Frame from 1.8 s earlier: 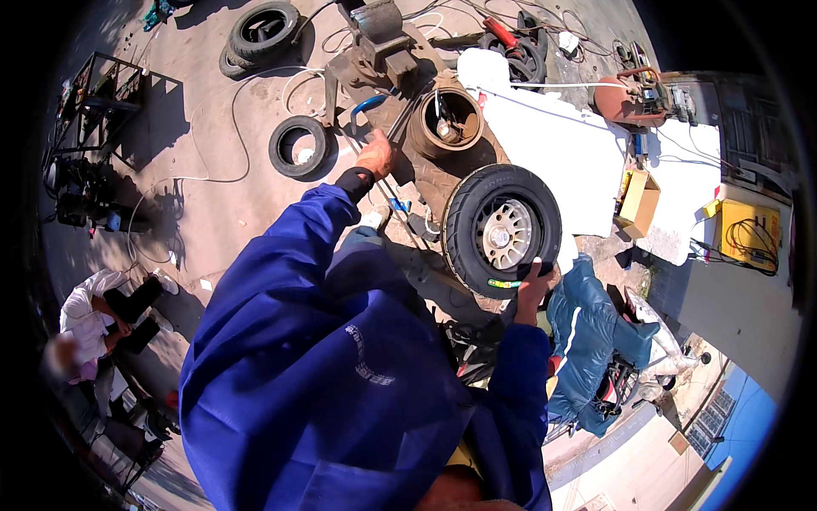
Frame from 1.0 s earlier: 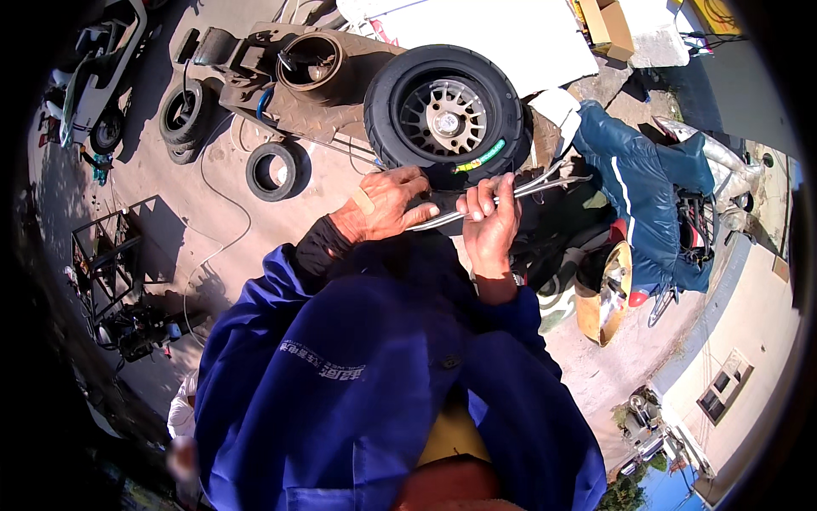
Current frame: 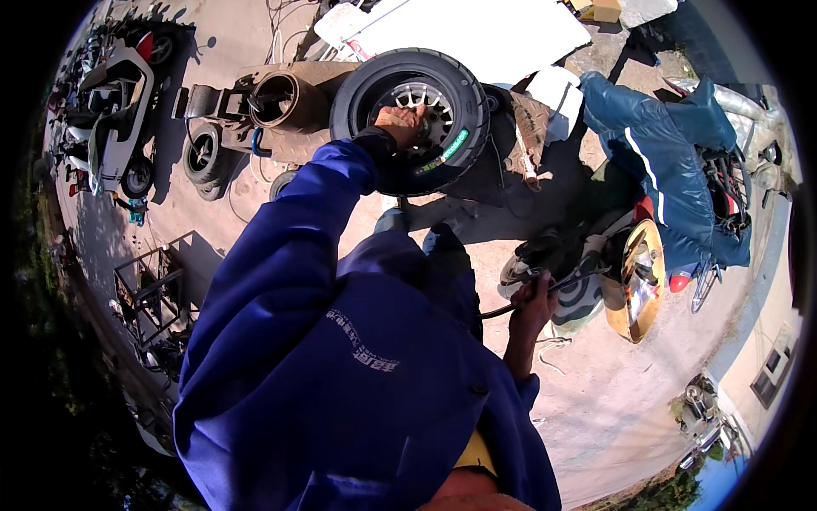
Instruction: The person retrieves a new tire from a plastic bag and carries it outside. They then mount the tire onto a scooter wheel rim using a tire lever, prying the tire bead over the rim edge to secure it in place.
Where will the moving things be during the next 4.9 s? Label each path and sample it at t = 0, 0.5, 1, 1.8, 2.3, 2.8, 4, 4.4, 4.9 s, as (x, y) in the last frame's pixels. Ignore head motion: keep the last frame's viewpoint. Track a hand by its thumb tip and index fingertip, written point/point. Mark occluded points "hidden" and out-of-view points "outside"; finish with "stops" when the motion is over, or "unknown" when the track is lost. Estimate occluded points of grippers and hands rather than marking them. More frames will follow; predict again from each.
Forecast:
new black tire with green label: (410, 121) (405, 143) (369, 203) (344, 289) (357, 256) (347, 260) (339, 238) (324, 188) (318, 183)
silver spoked wheel rim: (417, 118) (410, 139) (424, 196) (363, 264) (351, 252) (351, 253) (351, 253) (358, 250) (359, 246)
metal tire lever: (539, 295) (520, 265) (494, 239) (421, 281) (389, 241) (343, 214) (333, 211) (380, 200) (379, 198)
metal tire lever: (553, 286) (533, 258) (500, 224) (420, 272) (387, 237) (341, 213) hidden hidden hidden
dark gray rubber mat: hidden hidden hidden hidden (350, 316) (350, 316) (359, 317) (351, 297) (351, 297)
left hand: (425, 139)/(419, 110) (423, 167)/(419, 125) (396, 200)/(395, 191) (353, 279)/(351, 274) (362, 248)/(359, 244) (353, 276)/(343, 283) (351, 302)/(349, 305) (369, 248)/(353, 242) (367, 242)/(355, 242)
right hand: (546, 271)/(538, 281) (520, 247)/(507, 249) (483, 219)/(474, 224) (413, 280)/(414, 281) (384, 245)/(387, 244) (345, 230)/(351, 211) (330, 219)/(332, 214) (342, 184)/(340, 177) (344, 184)/(343, 174)

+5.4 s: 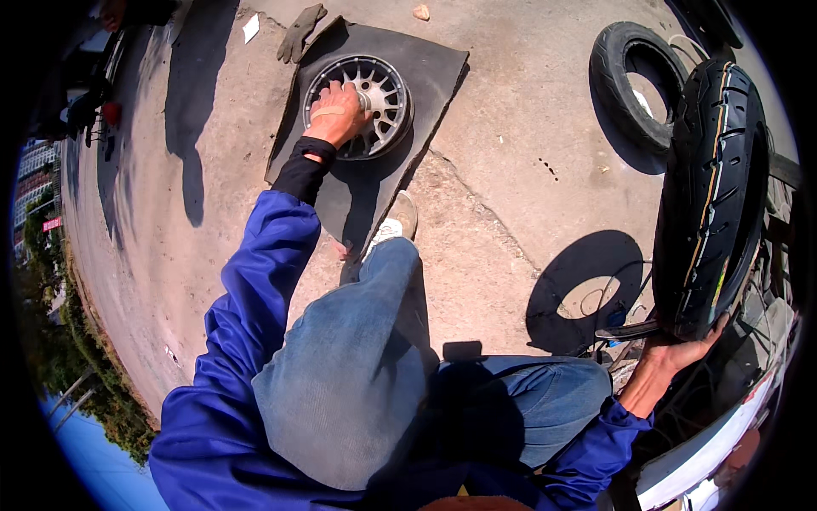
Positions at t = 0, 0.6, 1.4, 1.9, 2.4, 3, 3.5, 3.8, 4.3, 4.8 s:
new black tire with green label: (712, 198) (686, 219) (598, 199) (531, 167) (532, 174) (533, 167) stops
silver spoked wheel rim: (357, 107) (533, 170) stops
metal tire lever: (632, 331) (620, 348) (650, 308) (608, 237) (623, 228) (622, 204) (644, 162) (659, 131) (656, 126) (671, 137)
metal tire lever: hidden hidden hidden (598, 251) (620, 243) (619, 227) (638, 170) (652, 133) (647, 126) (654, 131)
dark gray rubber mat: (364, 134) (368, 125) (456, 111) stops
left hand: (367, 111)/(347, 94) (455, 68)/(451, 61) (474, 190)/(480, 201) (469, 121)/(448, 123) (480, 121)/(470, 128) (487, 97)/(472, 112) (484, 99)/(473, 107) (489, 98)/(475, 108) (486, 100)/(468, 110) (489, 100)/(477, 113)
right hand: (723, 313)/(712, 289) (719, 337)/(713, 312) (679, 276)/(668, 253) (605, 202)/(594, 214) (605, 203)/(609, 215) (609, 194)/(607, 210) (641, 158)/(640, 149) (654, 131)/(659, 132) (657, 132)/(666, 141) (676, 147)/(669, 155)

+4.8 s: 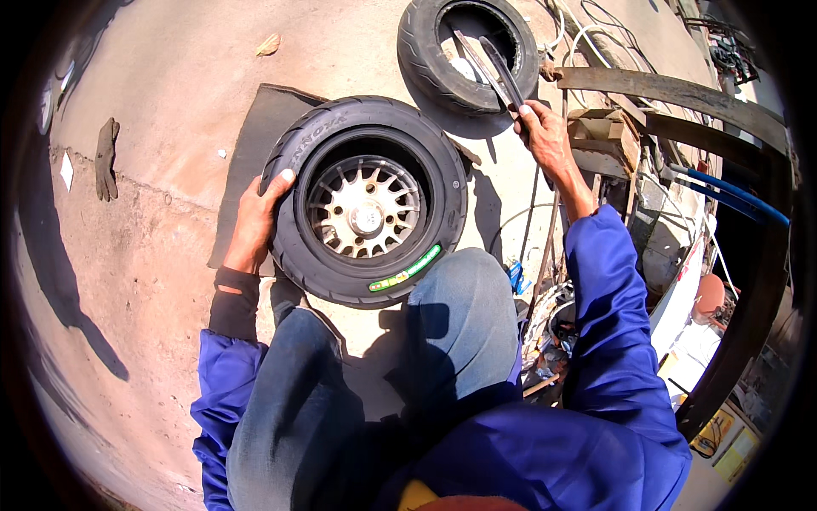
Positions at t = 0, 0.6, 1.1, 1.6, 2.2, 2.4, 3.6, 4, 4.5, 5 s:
metal tire lever: (513, 96) (459, 155) (378, 225) (368, 227) (393, 244) (396, 253) (348, 315) (371, 315) (424, 206) (398, 218)
left hand: (293, 171)/(290, 173) (298, 181)/(294, 178) (295, 184)/(298, 181) (293, 188)/(300, 185) (314, 171)/(289, 127) (323, 168)/(296, 126) (314, 196)/(291, 153) (311, 199)/(292, 161) (307, 193)/(289, 157) (304, 189)/(291, 156)
right hand: (520, 107)/(515, 116) (449, 176)/(461, 167) (393, 221)/(396, 213) (379, 224)/(381, 217) (416, 252)/(393, 249) (401, 256)/(388, 254) (354, 357)/(360, 325) (397, 348)/(392, 325) (487, 184)/(468, 184) (408, 206)/(420, 189)

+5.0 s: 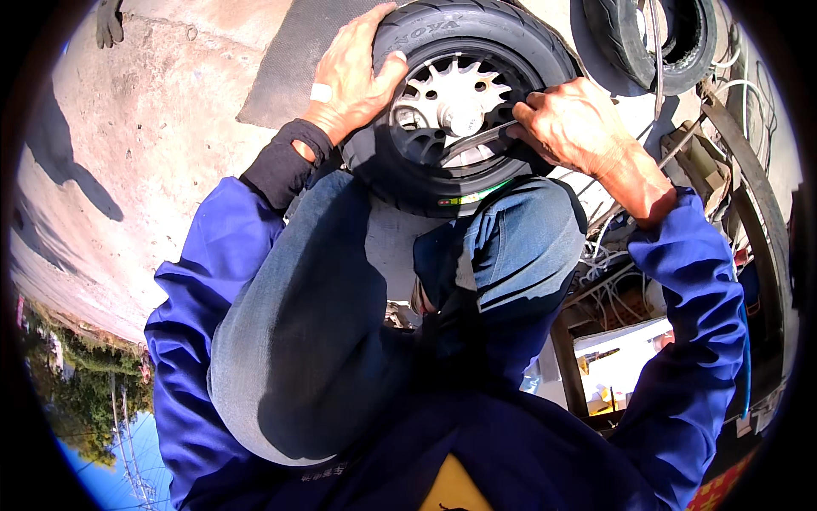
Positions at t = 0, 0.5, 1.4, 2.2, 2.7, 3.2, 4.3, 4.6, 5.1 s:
new black tire with green label: (457, 105) (453, 114) (458, 107) (452, 115) (445, 124) (449, 121) (452, 121) (450, 120) (465, 109)
metal tire lever: (498, 133) (485, 121) (672, 188) (509, 128) (488, 129) (479, 122) (469, 159) (475, 172) (454, 222)
left hand: (399, 53)/(394, 5) (406, 40)/(393, 0) (391, 39)/(385, 6) (392, 55)/(376, 7) (400, 38)/(400, 11) (396, 43)/(392, 13) (419, 81)/(390, 6) (411, 76)/(380, 16) (419, 79)/(390, 14)
right hand: (516, 128)/(537, 116) (508, 116)/(533, 96) (700, 203)/(665, 172) (560, 127)/(559, 115) (518, 115)/(538, 100) (500, 105)/(523, 92) (491, 159)/(496, 162) (506, 179)/(509, 170) (464, 260)/(469, 229)

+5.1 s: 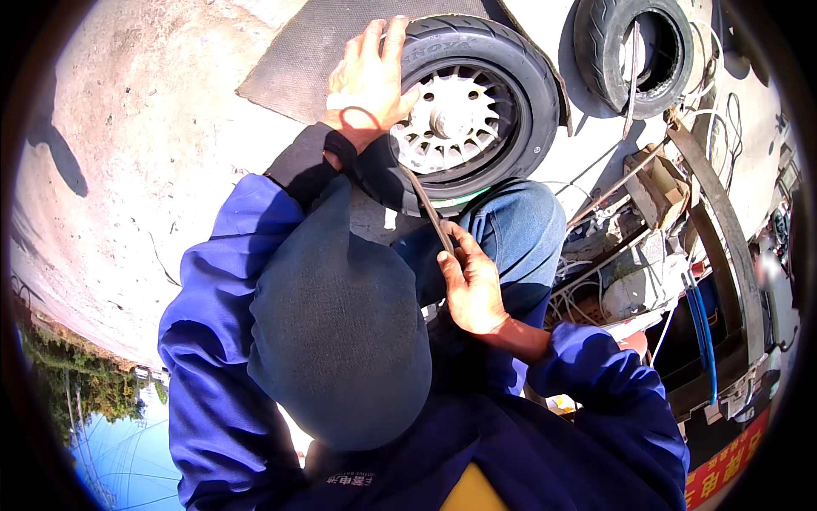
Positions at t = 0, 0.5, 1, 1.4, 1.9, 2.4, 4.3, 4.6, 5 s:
new black tire with green label: (456, 115) (459, 112) (457, 111) (461, 114) (450, 116) (443, 123) stops
metal tire lever: (434, 220) (419, 221) (446, 216) (516, 159) (502, 129) (484, 130) (453, 131) (482, 161) (479, 164)
left hand: (414, 83)/(404, 18) (411, 89)/(400, 22) (404, 88)/(395, 23) (406, 81)/(398, 20) (434, 79)/(422, 27) (417, 78)/(404, 22) (418, 78)/(414, 23) (414, 79)/(405, 27) (412, 77)/(399, 21)
right hand: (443, 255)/(448, 227) (416, 253)/(415, 254) (463, 247)/(463, 261) (578, 211)/(572, 196) (550, 113)/(549, 106) (516, 113)/(532, 98) (473, 105)/(487, 85) (492, 165)/(515, 154) (506, 181)/(488, 168)

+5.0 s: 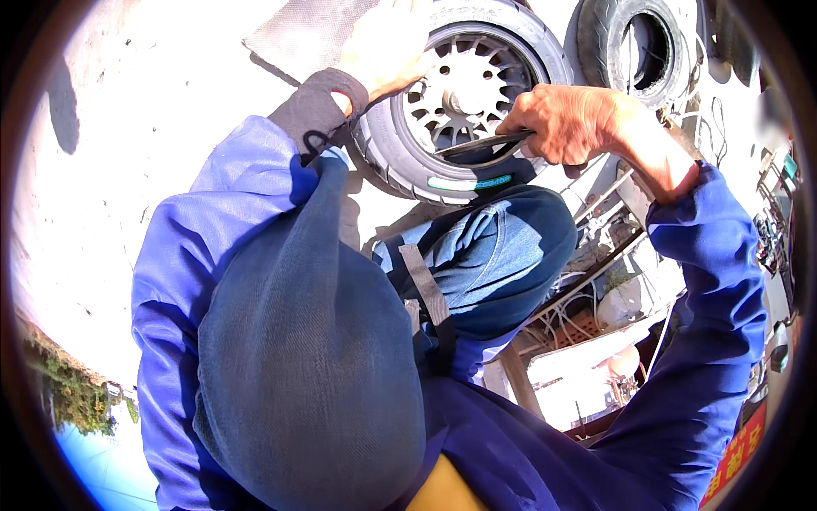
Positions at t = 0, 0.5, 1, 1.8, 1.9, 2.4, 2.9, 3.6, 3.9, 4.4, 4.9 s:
new black tire with green label: (461, 97) (469, 97) (482, 97) (478, 97) (476, 95) (471, 98) (476, 100) (461, 97) stops
metal tire lever: (498, 141) (466, 210) (440, 211) (495, 166) (498, 162) (477, 168) (622, 136) (541, 42) (545, 39) (577, 109) (520, 91)
left hand: (436, 45)/outside (423, 61)/outside (428, 61)/outside (428, 54)/outside (429, 55)/outside (423, 52)/outside (425, 51)/outside (398, 130)/(354, 76) (396, 106)/(370, 61) (452, 17)/outside (425, 35)/outside
right hand: (528, 157)/(505, 146) (486, 255)/(482, 222) (436, 268)/(450, 228) (546, 184)/(533, 166) (547, 172)/(533, 157) (513, 193)/(514, 195) (659, 184)/(665, 174) (547, 66)/(559, 61) (548, 65)/(559, 60) (536, 132)/(544, 127) (534, 138)/(547, 128)

